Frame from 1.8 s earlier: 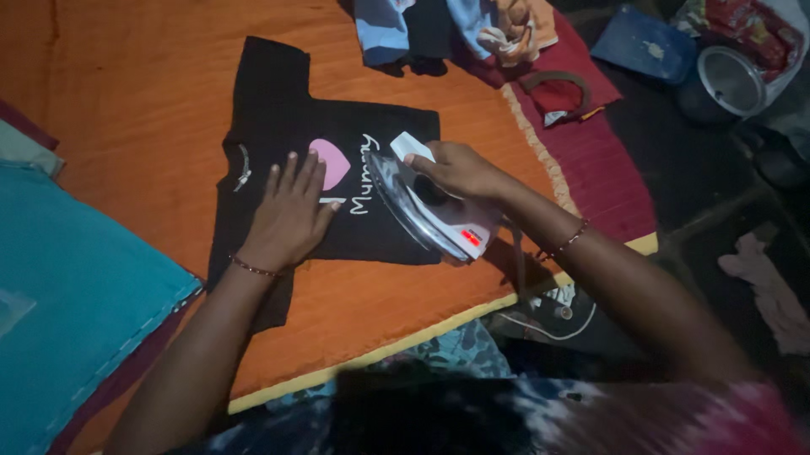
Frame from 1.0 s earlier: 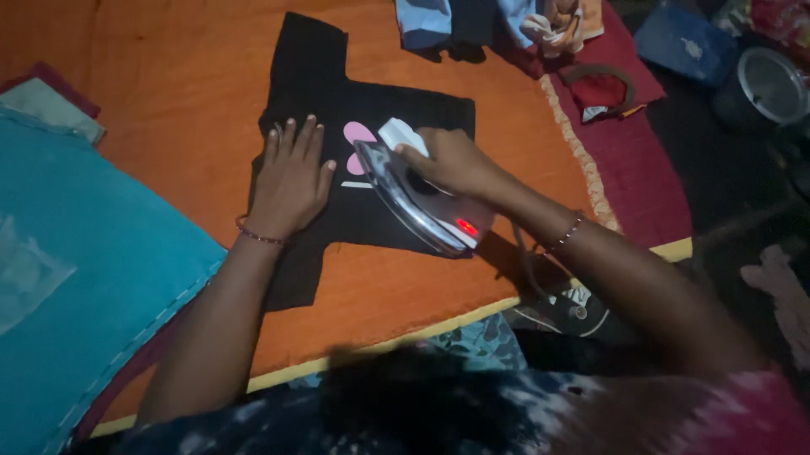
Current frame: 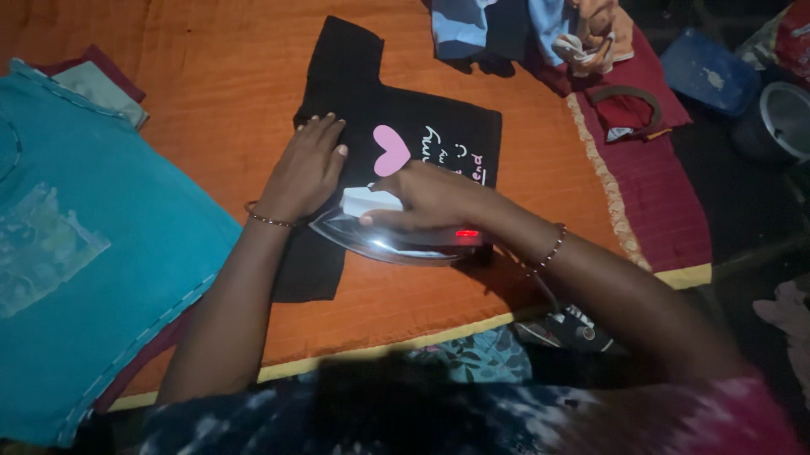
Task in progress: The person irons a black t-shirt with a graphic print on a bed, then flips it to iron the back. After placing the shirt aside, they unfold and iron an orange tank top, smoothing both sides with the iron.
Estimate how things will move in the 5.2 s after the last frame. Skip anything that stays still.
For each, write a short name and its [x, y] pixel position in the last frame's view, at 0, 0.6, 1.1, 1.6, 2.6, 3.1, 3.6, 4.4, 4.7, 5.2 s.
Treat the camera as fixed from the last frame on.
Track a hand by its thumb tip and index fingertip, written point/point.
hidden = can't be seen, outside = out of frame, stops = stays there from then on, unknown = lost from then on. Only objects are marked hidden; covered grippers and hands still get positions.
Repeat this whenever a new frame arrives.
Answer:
white electric iron: [395, 230] [489, 216] [473, 215] [438, 214] [473, 170] [409, 124] [349, 90] [369, 55] [384, 67] [471, 104]
left hand: [342, 148]/[340, 120] [357, 199]/[353, 149] [346, 241]/[353, 161] [358, 240]/[351, 159] [400, 230]/[389, 170] [389, 216]/[376, 165] [388, 222]/[378, 170] [360, 172]/[330, 119] [359, 172]/[330, 117] [361, 169]/[331, 111]
right hand: [362, 225]/[379, 192] [472, 200]/[481, 196] [459, 200]/[468, 197] [420, 203]/[439, 194] [458, 132]/[486, 136] [392, 97]/[422, 105] [325, 69]/[347, 58] [348, 13]/[381, 16] [363, 27]/[399, 35] [457, 69]/[477, 65]

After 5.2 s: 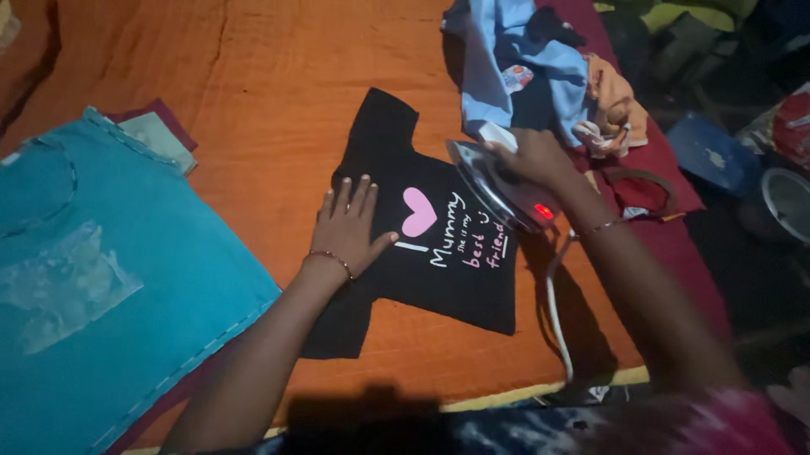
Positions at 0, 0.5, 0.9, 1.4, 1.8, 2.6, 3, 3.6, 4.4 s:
white electric iron: [504, 181] [567, 207] [600, 212] stops
black t-shirt with pink heart print: [411, 230] [411, 230] [411, 230] [430, 230] [446, 235] outside [461, 240] [395, 191] [329, 230]
left hand: [396, 236]/[372, 182] [396, 234]/[373, 183] [395, 252]/[374, 202] [368, 325]/[378, 299] [331, 306]/[338, 281] [231, 297]/[212, 282] [317, 23]/outside [348, 49]/[333, 21] [340, 226]/[288, 184]
right hand: [490, 147]/[507, 142] [563, 176]/[592, 149] [468, 329]/[476, 283] [484, 295]/[485, 286] [499, 286]/[494, 271] [611, 283]/[593, 265] [533, 121]/[532, 116] [458, 112]/[460, 105] [426, 206]/[450, 172]

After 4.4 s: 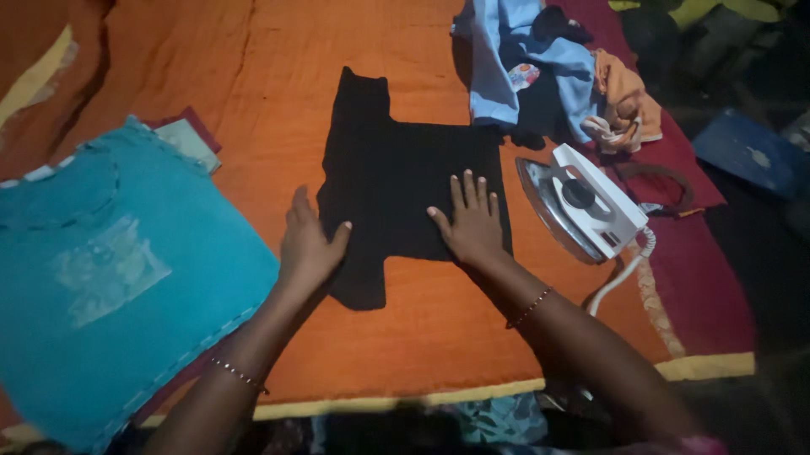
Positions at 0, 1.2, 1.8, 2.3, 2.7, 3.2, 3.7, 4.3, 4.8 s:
white electric iron: [580, 202] [573, 223] [383, 224] [382, 208] [391, 246] [388, 242] [368, 237] [389, 232] [391, 242]
left hand: [346, 225]/[299, 185] [316, 192]/[305, 192] [316, 200]/[308, 204] [314, 204]/[306, 208] [307, 199]/[301, 202] [324, 230]/[303, 235] [474, 316]/[481, 250] [440, 263]/[433, 196] [340, 195]/[325, 157]
right hand: [431, 208]/[456, 176] [560, 188]/[591, 177] [379, 202]/[404, 193] [380, 186]/[399, 179] [400, 231]/[402, 211] [392, 229]/[395, 206] [379, 228]/[382, 201] [389, 214]/[404, 215] [387, 230]/[387, 211]

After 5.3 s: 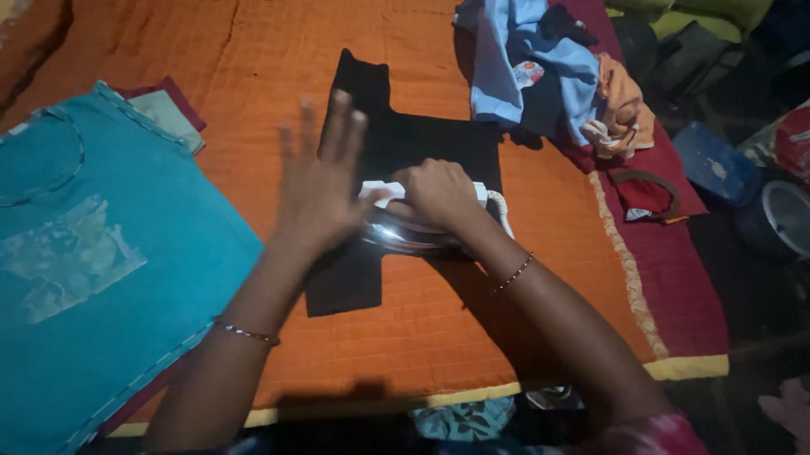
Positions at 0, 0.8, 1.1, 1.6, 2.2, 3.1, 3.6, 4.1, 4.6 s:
white electric iron: [411, 220] [460, 212] [409, 222] [378, 249] [405, 238] [387, 228] [375, 277] [388, 248] [371, 282]
left hand: [395, 195]/[367, 117] [320, 232]/[292, 222] [313, 233]/[294, 235] [308, 236]/[293, 233] [329, 280]/[311, 267] [310, 336]/[320, 322] [314, 336]/[319, 327] [275, 230]/[275, 218] [323, 136]/[328, 135]
right hand: [391, 208]/[399, 185] [456, 201]/[456, 177] [403, 216]/[402, 191] [377, 250]/[373, 222] [398, 238]/[397, 212] [372, 222]/[377, 197] [364, 278]/[365, 252] [379, 251]/[376, 218] [367, 290]/[360, 262]

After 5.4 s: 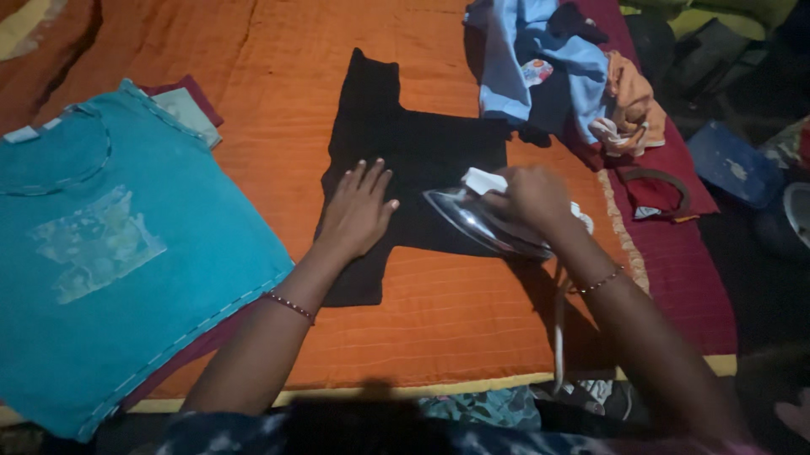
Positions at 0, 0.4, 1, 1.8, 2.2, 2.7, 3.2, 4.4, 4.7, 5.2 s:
white electric iron: [491, 217] [496, 218] [410, 190] [477, 187] [512, 193] [463, 176] [462, 187] [411, 146] [474, 154] [496, 159]
left hand: [397, 199]/[387, 167] [396, 198]/[372, 160] [294, 133]/[309, 129] [342, 172]/[323, 147] [409, 197]/[402, 156] [409, 207]/[399, 166] [412, 230]/[413, 231] [418, 234]/[407, 222] [405, 211]/[393, 167] [403, 204]/[392, 166]
right hand: [482, 201]/[496, 184] [484, 203]/[500, 188] [392, 163]/[406, 153] [463, 154]/[488, 150] [506, 157]/[526, 156] [450, 148]/[469, 140] [449, 167]/[464, 153] [397, 121]/[416, 113] [460, 124]/[489, 121] [483, 126]/[507, 127]

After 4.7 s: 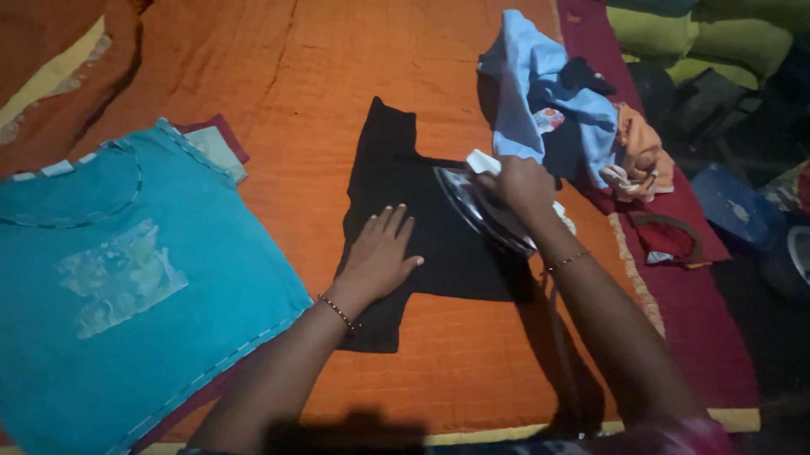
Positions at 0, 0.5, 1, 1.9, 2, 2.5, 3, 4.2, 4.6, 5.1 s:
white electric iron: [489, 205] [510, 209] [445, 194] [513, 214] [492, 215] [416, 190] [440, 189] [420, 184] [404, 168] [435, 175]
left hand: [421, 261]/[410, 217] [419, 254]/[409, 216] [367, 152]/[354, 155] [356, 160]/[345, 165] [353, 161]/[342, 167] [350, 163]/[344, 169] [353, 164]/[345, 164] [360, 178]/[360, 165] stops
right hand: [475, 177]/[502, 173] [497, 179]/[520, 179] [434, 166]/[455, 165] [502, 182]/[525, 186] [477, 187]/[495, 187] [399, 160]/[422, 159] [417, 155]/[449, 161] [400, 163]/[430, 156] [391, 133]/[414, 134] [418, 139]/[443, 145]

